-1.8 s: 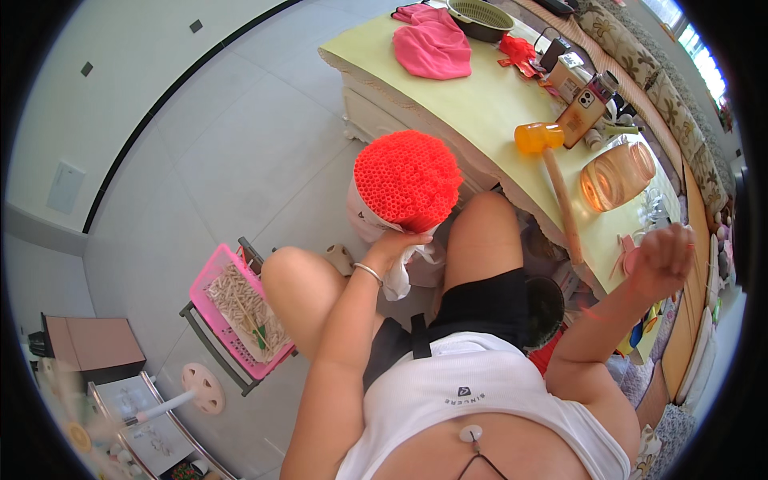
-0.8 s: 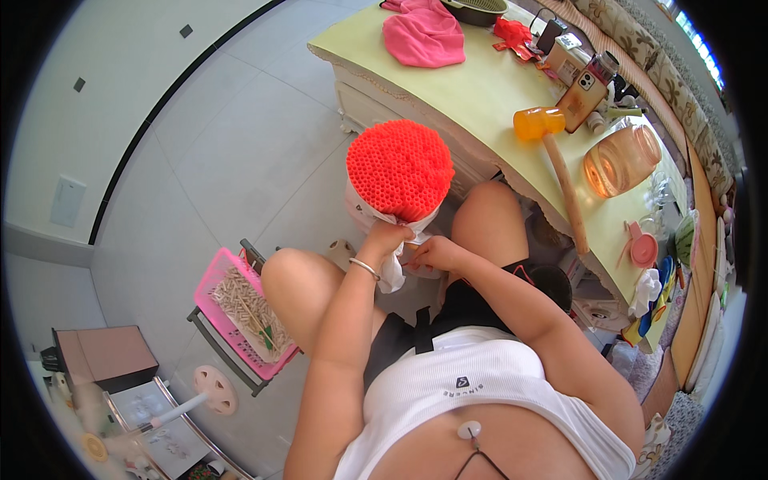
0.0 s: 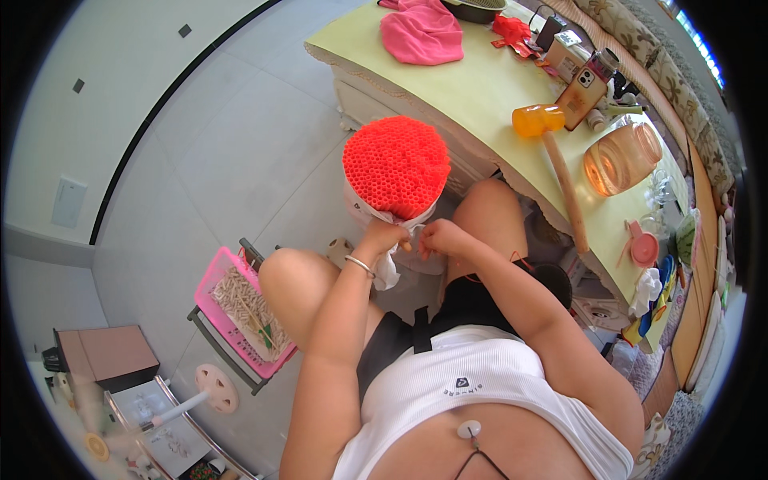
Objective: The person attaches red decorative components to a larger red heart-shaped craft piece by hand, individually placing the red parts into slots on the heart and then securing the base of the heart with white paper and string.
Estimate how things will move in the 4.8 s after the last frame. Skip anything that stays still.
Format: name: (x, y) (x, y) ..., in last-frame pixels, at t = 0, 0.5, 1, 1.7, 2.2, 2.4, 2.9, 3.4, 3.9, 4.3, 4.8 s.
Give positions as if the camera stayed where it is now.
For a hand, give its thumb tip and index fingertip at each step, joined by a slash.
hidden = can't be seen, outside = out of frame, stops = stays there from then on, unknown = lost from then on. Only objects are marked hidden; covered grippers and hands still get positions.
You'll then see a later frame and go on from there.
bundle of red tubes in white wrapping: (395, 180) (396, 180) (396, 179) (400, 180) (396, 172) (397, 173) (393, 173) (389, 168) stops
thin red string: (514, 256) (509, 274) (488, 264) (432, 228) (364, 207) (362, 218) (357, 244) (362, 213) stops
left hand: (410, 231)/(408, 231) (414, 231)/(414, 228) (411, 233)/(413, 232) (420, 230)/(416, 225) (420, 218)/(408, 218) (419, 211)/(410, 214) (416, 212)/(409, 216) (410, 203)/(408, 210) stops
right hand: (422, 245)/(419, 249) (407, 243)/(413, 240) (412, 263)/(412, 271) (441, 215)/(438, 221) (373, 219)/(374, 213) (349, 232)/(345, 220) (320, 308)/(310, 292) (431, 283)/(431, 280) (358, 274)/(352, 257) (363, 263)/(358, 247) (371, 252)/(369, 243)

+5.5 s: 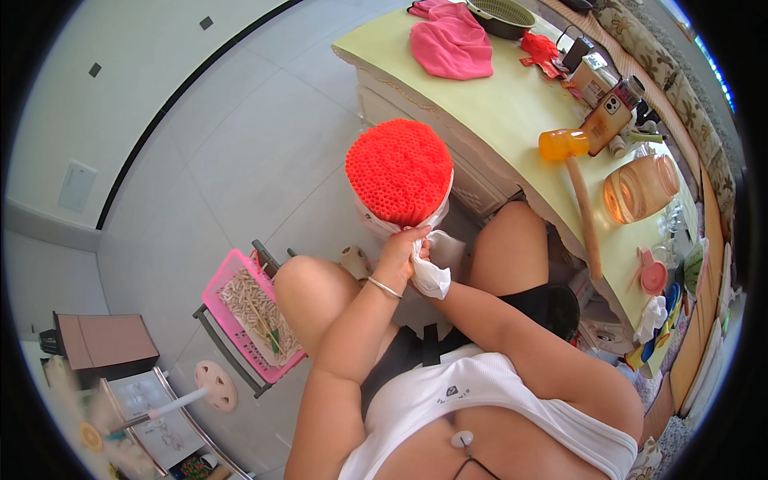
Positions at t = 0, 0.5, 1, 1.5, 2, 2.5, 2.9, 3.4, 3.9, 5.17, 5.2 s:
bundle of red tubes in white wrapping: (400, 185) (397, 188) (391, 190) (401, 186) (418, 185) (406, 184) (411, 185) (404, 183) (403, 181) (402, 193) (401, 193)
thin red string: (386, 230) (416, 233) (451, 236) (391, 231) (390, 233) (390, 234) (391, 236) (387, 228) (391, 226) (444, 239) (444, 239)
left hand: (428, 225)/(423, 230) (426, 237)/(421, 239) (428, 250)/(424, 234) (436, 237)/(430, 229) (441, 219)/(431, 228) (420, 216)/(434, 230) (424, 216)/(440, 233) (419, 212)/(434, 225) (419, 217)/(430, 225) (434, 251)/(430, 245) (434, 250)/(429, 245)
right hand: (393, 242)/(394, 242) (409, 257)/(406, 257) (467, 218)/(468, 224) (415, 229)/(412, 237) (408, 246)/(416, 247) (360, 295)/(361, 293) (443, 331)/(444, 336) (393, 261)/(387, 254) (400, 241)/(395, 237) (466, 216)/(475, 229) (471, 216)/(480, 229)

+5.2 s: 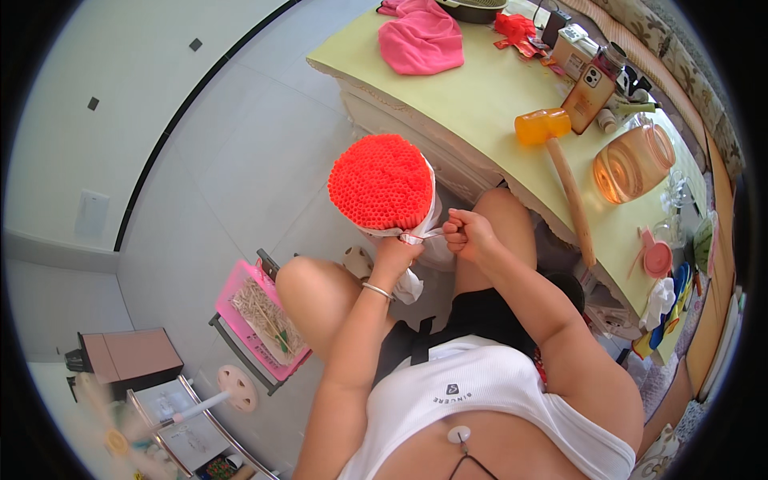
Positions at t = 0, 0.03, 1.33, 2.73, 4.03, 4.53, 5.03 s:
thin red string: (428, 234) (429, 234) (415, 245) (423, 246) (419, 237) (421, 237) (425, 236)
left hand: (420, 246)/(416, 241) (420, 246)/(415, 241) (409, 258)/(415, 256) (428, 253)/(430, 243) (390, 255)/(390, 249) (404, 244)/(408, 246) (407, 247)/(405, 247)
right hand: (449, 209)/(458, 222) (454, 209)/(463, 221) (420, 236)/(422, 241) (427, 258)/(431, 257) (448, 222)/(450, 218) (445, 209)/(444, 216) (448, 207)/(451, 215)

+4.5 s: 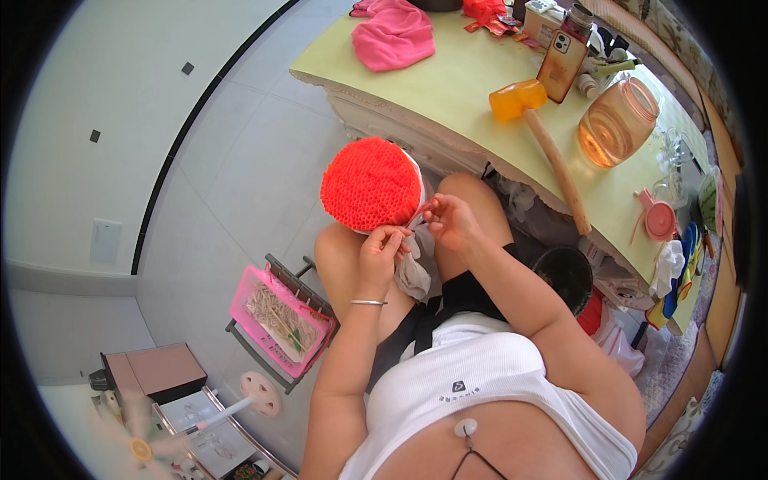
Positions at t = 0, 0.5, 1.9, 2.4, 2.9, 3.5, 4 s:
right hand: (436, 194)/(435, 201) (439, 193)/(443, 199) (414, 232)/(413, 226) (414, 237)/(410, 232) stops

